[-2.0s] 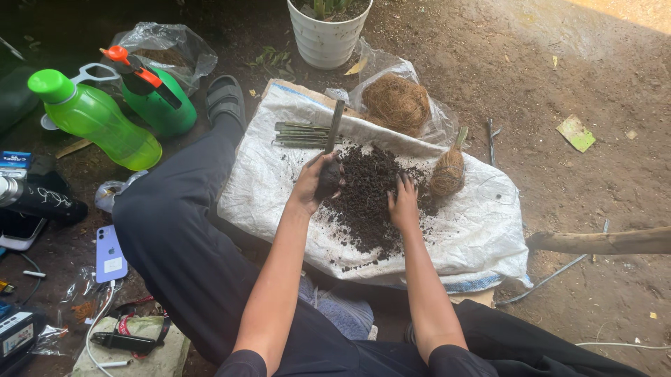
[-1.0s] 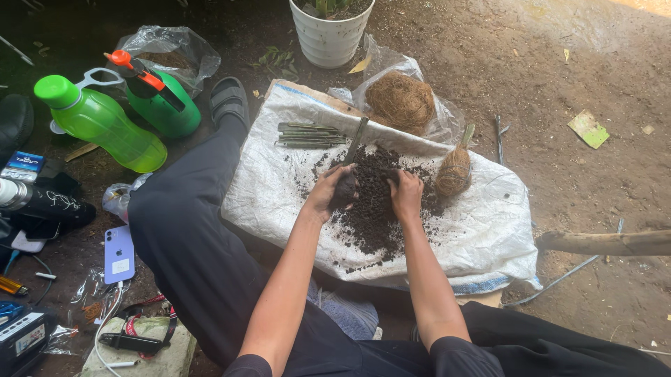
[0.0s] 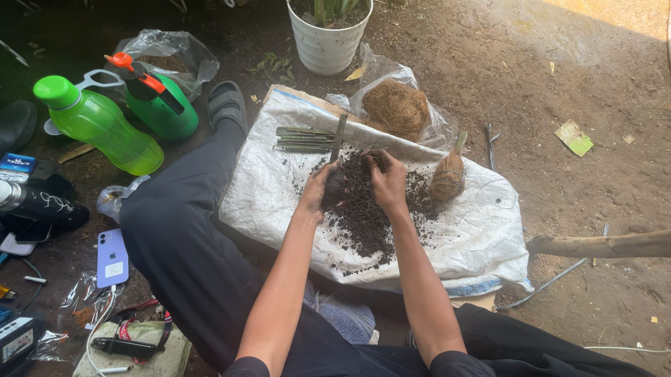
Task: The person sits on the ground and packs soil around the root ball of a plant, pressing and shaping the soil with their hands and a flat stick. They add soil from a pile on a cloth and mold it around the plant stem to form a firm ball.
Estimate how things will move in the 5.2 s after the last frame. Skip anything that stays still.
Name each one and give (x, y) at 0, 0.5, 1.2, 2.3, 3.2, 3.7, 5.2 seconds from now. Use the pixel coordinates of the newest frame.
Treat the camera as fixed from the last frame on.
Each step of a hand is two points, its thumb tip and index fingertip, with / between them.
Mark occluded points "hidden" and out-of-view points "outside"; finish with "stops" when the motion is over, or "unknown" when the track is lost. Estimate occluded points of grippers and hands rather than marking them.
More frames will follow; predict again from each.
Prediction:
soil ball with green plant stem: (334, 185) (339, 172) (352, 163) (371, 169) (372, 166) (370, 174) (433, 171)
left hand: (336, 163)/(341, 167) (326, 155)/(349, 162) (340, 155)/(347, 144) (365, 167)/(363, 143) (362, 165)/(350, 129) (340, 156)/(341, 138) (451, 170)/(452, 162)
right hand: (367, 159)/(362, 155) (356, 164)/(352, 146) (347, 167)/(357, 142) (366, 151)/(360, 143) (377, 146)/(362, 153) (380, 153)/(373, 153) (502, 179)/(492, 158)

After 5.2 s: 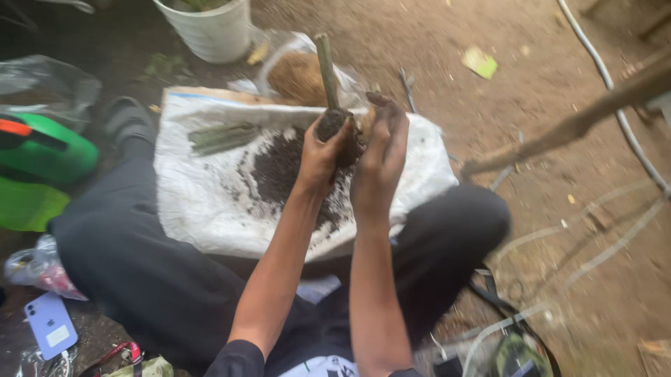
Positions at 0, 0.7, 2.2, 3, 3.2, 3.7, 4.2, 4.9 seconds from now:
soil ball with green plant stem: (334, 130) (339, 173) (327, 202) (358, 221) (345, 217) (348, 220) (350, 221) (353, 221)
left hand: (349, 125)/(350, 116) (348, 181)/(351, 155) (339, 206)/(339, 182) (371, 234)/(370, 207) (358, 230)/(358, 202) (363, 230)/(363, 201) (367, 230)/(366, 206) (368, 231)/(367, 206)
right hand: (385, 121)/(377, 102) (446, 354)/(456, 347) (428, 338)/(445, 327) (444, 330)/(448, 325) (426, 363)/(431, 362) outside outside outside

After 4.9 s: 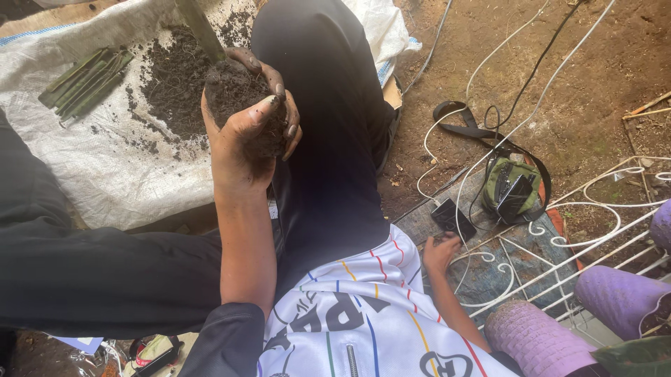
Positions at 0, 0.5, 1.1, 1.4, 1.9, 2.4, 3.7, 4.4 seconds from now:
soil ball with green plant stem: (240, 101) (244, 98) (254, 96) (242, 95) (112, 78) (192, 39) (173, 31) (188, 30)
left hand: (263, 105)/(253, 71) (264, 106)/(258, 70) (244, 89)/(267, 66) (207, 86)/(245, 72) (44, 105)/(92, 33) (85, 72)/outside (159, 48)/(150, 47) (151, 52)/(110, 26)
right hand: (431, 231)/(451, 228) (404, 178)/(413, 175) (406, 133)/(424, 113) (288, 127)/(307, 84) (50, 21)/outside (160, 30)/(168, 19) outside outside

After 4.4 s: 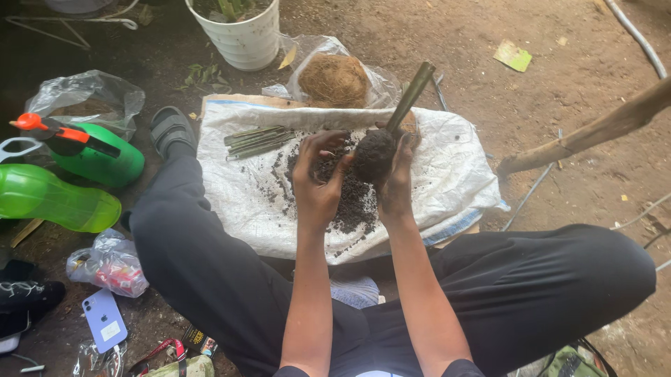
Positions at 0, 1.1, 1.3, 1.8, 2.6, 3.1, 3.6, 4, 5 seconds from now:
soil ball with green plant stem: (374, 153) (369, 157) (364, 157) (368, 157) (369, 157) (377, 151) (378, 153) (377, 154) (378, 171)
left hand: (353, 158)/(343, 138) (356, 158)/(351, 147) (376, 174)/(370, 155) (361, 163)/(351, 159) (346, 151)/(344, 152) (374, 168)/(367, 158) (360, 159)/(352, 153) (368, 163)/(363, 155) (348, 149)/(351, 137)
right hand: (410, 138)/(381, 126) (409, 143)/(372, 130) (407, 141)/(367, 130) (416, 143)/(370, 134) (418, 142)/(378, 131) (424, 141)/(389, 123) (424, 139)/(388, 128) (421, 142)/(386, 129) (378, 141)/(375, 139)

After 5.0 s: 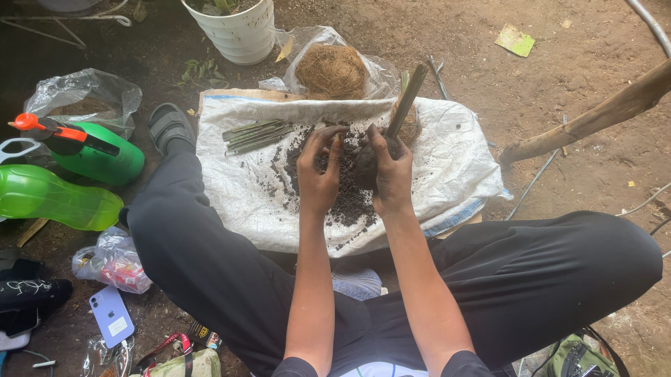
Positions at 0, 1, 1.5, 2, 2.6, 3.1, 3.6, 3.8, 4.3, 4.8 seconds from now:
soil ball with green plant stem: (374, 162) (350, 167) (306, 159) (316, 156) (316, 159) (312, 160) (314, 160) (312, 160) (314, 161) (304, 168)
left hand: (342, 141)/(346, 129) (362, 151)/(362, 149) (286, 140)/(295, 135) (308, 139)/(308, 131) (304, 138)/(308, 135) (299, 138)/(305, 137) (300, 138)/(305, 135) (297, 137)/(303, 135) (301, 138)/(305, 134) (292, 138)/(295, 141)
right hand: (373, 132)/(371, 130) (399, 150)/(366, 125) (313, 185)/(316, 144) (333, 149)/(336, 145) (336, 148)/(332, 143) (326, 158)/(328, 149) (334, 155)/(331, 143) (329, 161)/(322, 147) (328, 157)/(329, 147) (364, 152)/(367, 154)

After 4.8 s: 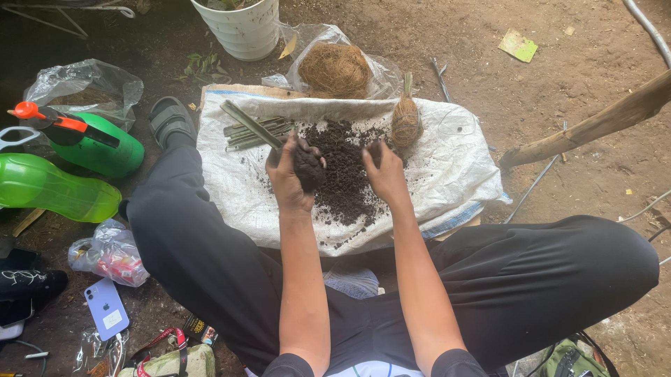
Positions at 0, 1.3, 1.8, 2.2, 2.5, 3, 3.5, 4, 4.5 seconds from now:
soil ball with green plant stem: (304, 167) (299, 168) (318, 168) (317, 164) (317, 165) (328, 167) (326, 167) (323, 165) (319, 164)
left hand: (293, 137)/(296, 139) (279, 140)/(286, 128) (310, 139)/(319, 142) (307, 139)/(319, 141) (301, 140)/(317, 141) (317, 141)/(336, 155) (304, 141)/(325, 146) (304, 140)/(326, 146) (296, 139)/(322, 144)
right hand: (364, 152)/(367, 154) (358, 202)/(360, 196) (349, 152)/(347, 149) (330, 162)/(327, 150) (321, 165)/(317, 153) (326, 165)/(327, 135) (358, 148)/(325, 134) (326, 161)/(327, 135) (331, 162)/(323, 138)

